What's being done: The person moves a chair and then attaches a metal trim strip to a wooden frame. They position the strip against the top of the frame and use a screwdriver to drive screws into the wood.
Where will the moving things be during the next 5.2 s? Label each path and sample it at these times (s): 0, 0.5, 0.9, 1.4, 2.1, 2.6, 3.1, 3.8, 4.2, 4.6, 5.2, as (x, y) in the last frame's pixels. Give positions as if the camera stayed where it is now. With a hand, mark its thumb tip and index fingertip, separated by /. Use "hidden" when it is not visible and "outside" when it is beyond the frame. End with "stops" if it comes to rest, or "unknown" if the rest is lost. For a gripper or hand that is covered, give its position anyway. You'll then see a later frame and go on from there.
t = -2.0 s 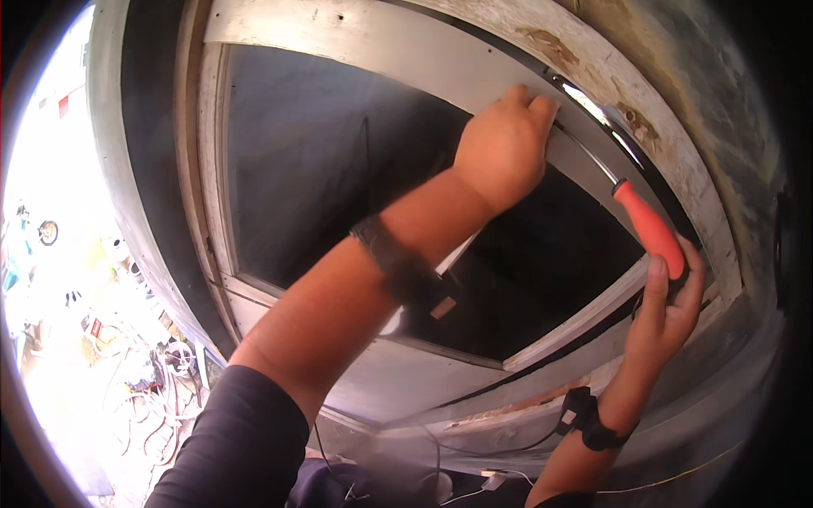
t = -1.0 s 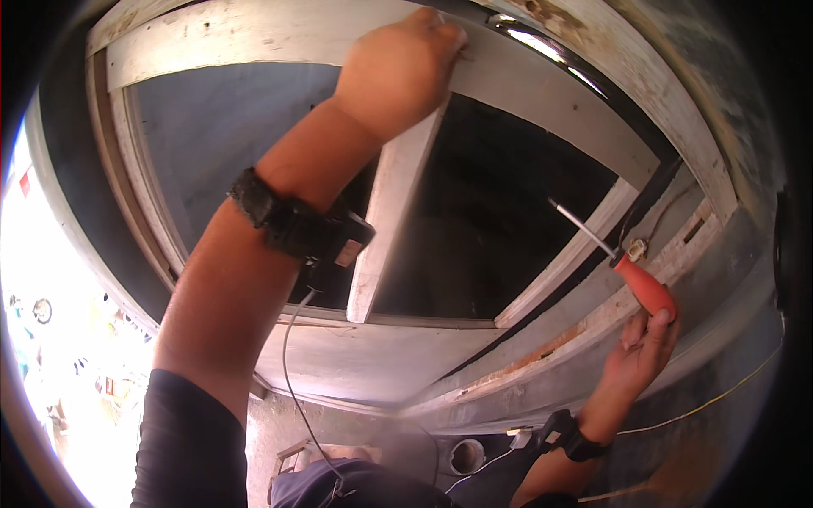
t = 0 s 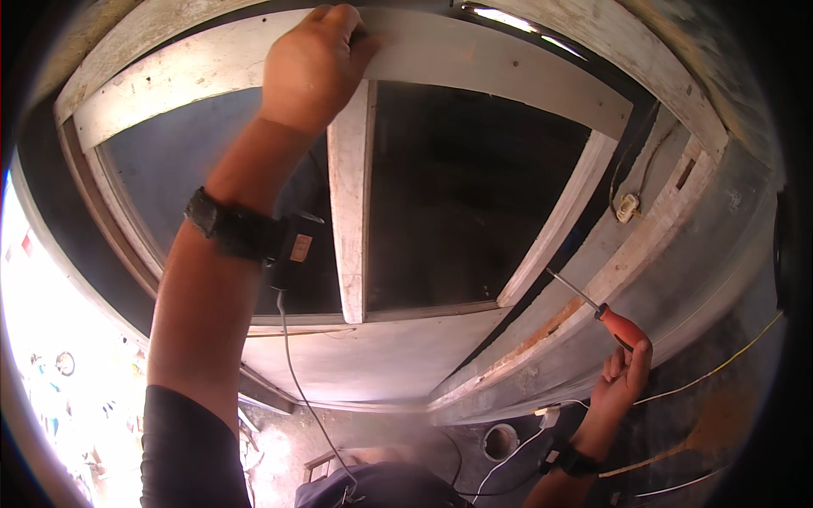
red-handled screwdriver: (606, 316) (596, 309) (520, 304) (459, 329) (593, 322) (654, 302) (667, 205) (633, 136) (626, 131) (620, 136) (613, 127)
white wooden door with two window openings: (349, 239) (349, 239) (349, 239) (349, 239) (349, 239) (358, 201) (360, 195) (349, 176) (346, 172) stops
left hand: (387, 41)/(357, 37) (383, 37)/(364, 28) (472, 313)/(462, 302) (466, 376)/(469, 369) (520, 200)/(500, 184) (527, 71)/(528, 66) (524, 73)/(520, 64) (503, 68)/(499, 60) (499, 68)/(494, 60) (496, 67)/(491, 59) (487, 66)/(482, 58)
right hand: (649, 344)/(635, 336) (640, 332)/(624, 332) (556, 324)/(531, 308) (494, 345)/(459, 328) (612, 358)/(596, 340) (682, 342)/(668, 315) (702, 237)/(686, 227) (654, 147)/(646, 146) (655, 145)/(642, 143) (646, 153)/(630, 154) (640, 141)/(619, 136)

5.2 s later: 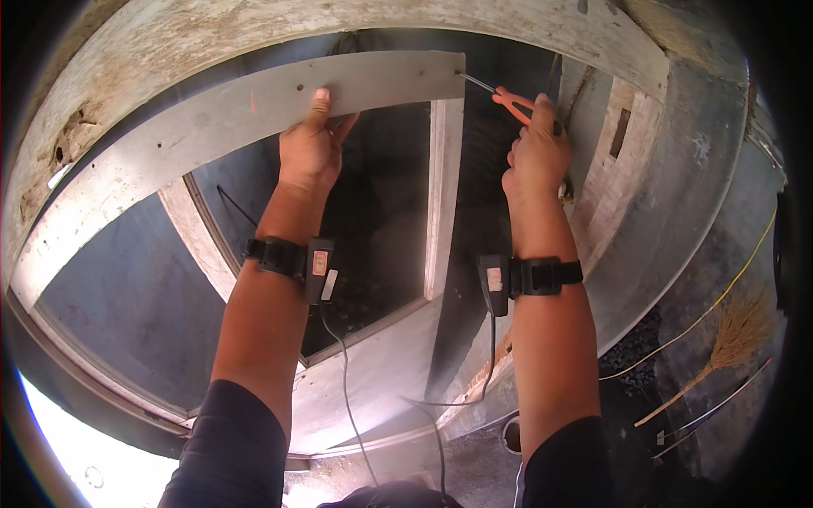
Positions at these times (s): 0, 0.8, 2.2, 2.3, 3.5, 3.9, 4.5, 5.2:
red-handled screwdriver: (504, 98) (498, 93) (502, 80) (508, 84) (515, 84) (504, 85) (532, 94) (563, 109)
left hand: (324, 91)/(322, 83) (317, 92)/(314, 83) (315, 91)/(314, 85) (321, 91)/(320, 85) (322, 92)/(322, 84) (359, 125)/(368, 134) (516, 126)/(521, 91) (563, 128)/(582, 108)
right hand: (545, 101)/(516, 105) (538, 96)/(519, 109) (538, 72)/(515, 81) (539, 71)/(530, 87) (521, 78)/(514, 85) (505, 82)/(504, 88) (518, 89)/(518, 96) (524, 116)/(529, 102)

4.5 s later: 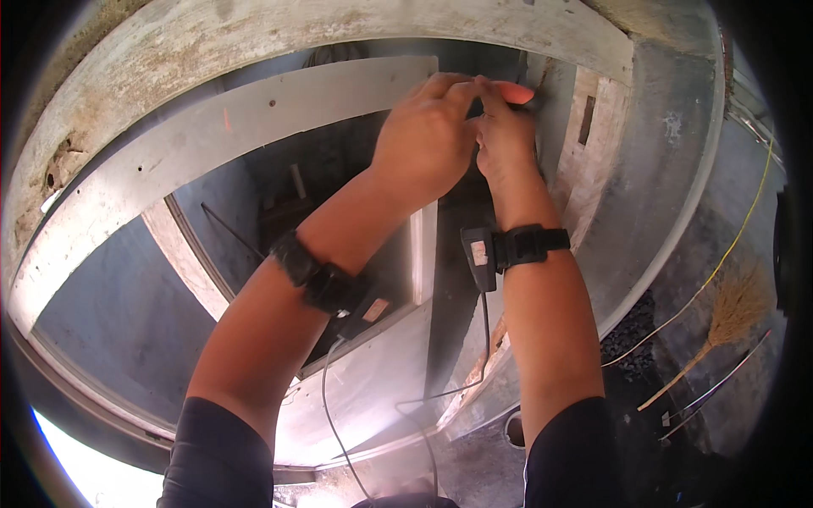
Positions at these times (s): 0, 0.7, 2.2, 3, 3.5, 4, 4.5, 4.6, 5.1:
red-handled screwdriver: (492, 89) (526, 101) (507, 97) (496, 104) (493, 100) (492, 106) (473, 96) (467, 91) (467, 91)
left hand: (475, 122)/(477, 87) (525, 119)/(544, 98) (528, 110)/(528, 85) (503, 111)/(511, 94) (487, 115)/(493, 91) (491, 102)/(489, 97) (457, 95)/(473, 108) (455, 81)/(475, 95) (461, 85)/(469, 88)
right hand: (480, 86)/(481, 92) (487, 112)/(493, 98) (676, 228)/(683, 219) (674, 227)/(684, 215) (643, 237)/(661, 226) (504, 96)/(489, 123) (501, 93)/(499, 100) (493, 88)/(487, 90) (493, 85)/(499, 115)

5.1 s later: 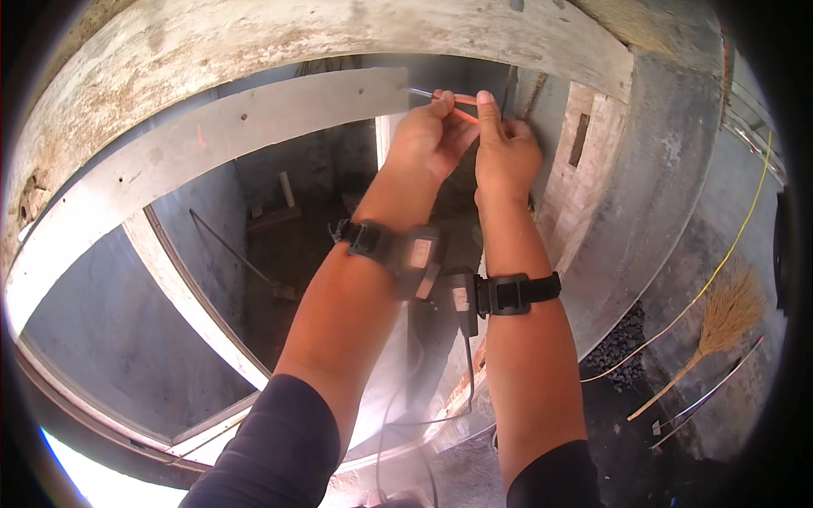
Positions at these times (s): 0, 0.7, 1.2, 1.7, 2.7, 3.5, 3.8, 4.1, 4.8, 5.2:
red-handled screwdriver: (455, 103) (440, 99) (428, 94) (436, 94) (440, 90) (459, 95) (463, 98) stops
white wooden door with two window openings: (182, 300) (182, 300) (182, 300) (193, 313) (182, 324) (180, 336) stops
left hand: (448, 96)/(457, 100) (439, 93)/(447, 98) (420, 104)/(421, 110) (235, 119)/(202, 103) (240, 130)/(202, 110) (244, 135)/(205, 106) (244, 130)/(208, 91) (244, 136)/(207, 103) stops
right hand: (482, 97)/(487, 128) (469, 107)/(481, 122) (459, 87)/(466, 113) (476, 84)/(465, 104) (470, 76)/(456, 89) (488, 84)/(476, 101) (474, 88)/(484, 102) (502, 86)/(474, 104) (484, 93)/(470, 101) (486, 89)/(465, 100)

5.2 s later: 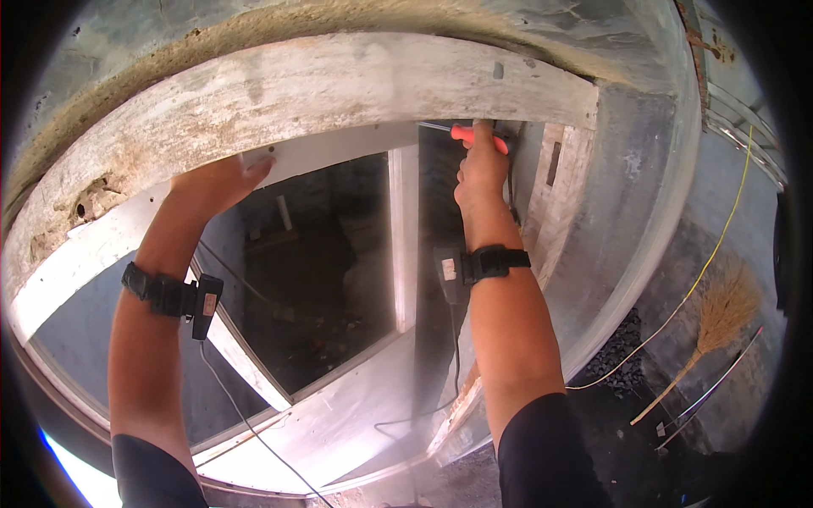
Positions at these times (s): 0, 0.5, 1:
right hand: (477, 122)/(460, 132) (493, 115)/(479, 136) (476, 126)/(469, 135)

